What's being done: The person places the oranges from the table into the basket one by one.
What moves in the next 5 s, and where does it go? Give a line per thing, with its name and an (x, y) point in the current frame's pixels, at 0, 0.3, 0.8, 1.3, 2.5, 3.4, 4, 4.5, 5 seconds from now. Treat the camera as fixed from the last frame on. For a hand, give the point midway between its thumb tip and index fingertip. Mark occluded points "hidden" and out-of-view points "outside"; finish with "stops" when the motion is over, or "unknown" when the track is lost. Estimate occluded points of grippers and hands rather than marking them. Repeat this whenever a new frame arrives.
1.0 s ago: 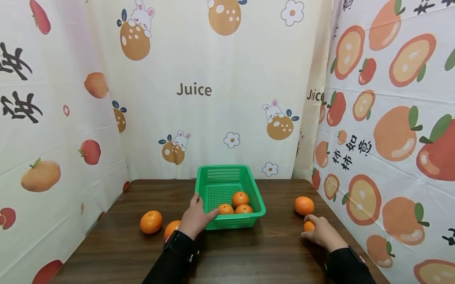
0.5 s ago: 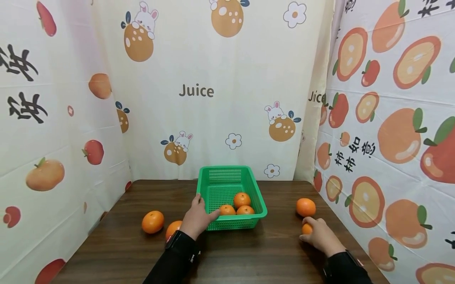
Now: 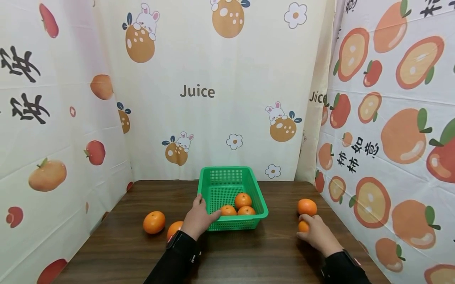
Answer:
orange: (307, 227) (301, 220) (293, 211) (282, 209) (255, 194) (241, 185) (236, 183) (230, 185) (228, 188)
right hand: (300, 230) (294, 222) (285, 214) (275, 212) (248, 197) (234, 190) (230, 184) (225, 185) (223, 189)

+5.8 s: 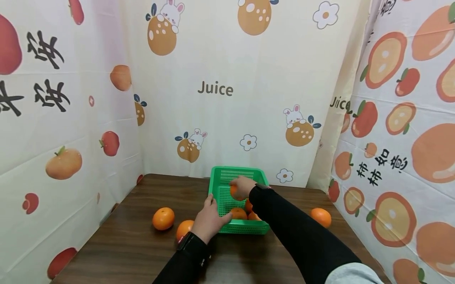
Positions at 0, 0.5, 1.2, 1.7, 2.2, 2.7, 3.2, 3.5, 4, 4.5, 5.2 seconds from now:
orange: (236, 191) (237, 196) (235, 203) stops
right hand: (232, 192) (231, 198) (228, 206) (229, 207) (229, 206) (228, 205) (232, 204) (238, 204) (249, 202) (257, 208) (266, 211)

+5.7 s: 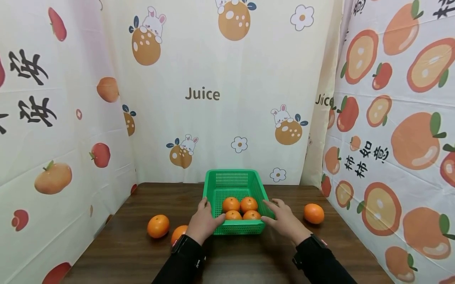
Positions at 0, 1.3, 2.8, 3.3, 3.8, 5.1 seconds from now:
orange: (314, 214) hidden hidden (303, 218) hidden (295, 227)
right hand: (263, 211) (302, 201) (301, 218) (295, 219) (290, 225) (286, 226)

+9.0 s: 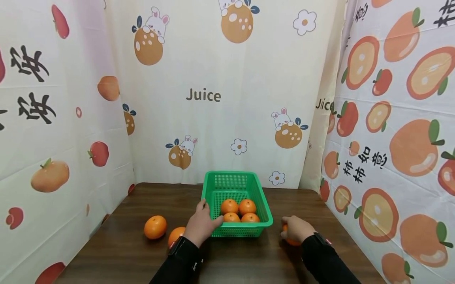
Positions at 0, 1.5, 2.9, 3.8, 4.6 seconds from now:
orange: (291, 234) (288, 212) (269, 200) (258, 191) (254, 189)
right hand: (284, 235) (280, 216) (262, 202) (251, 194) (249, 192)

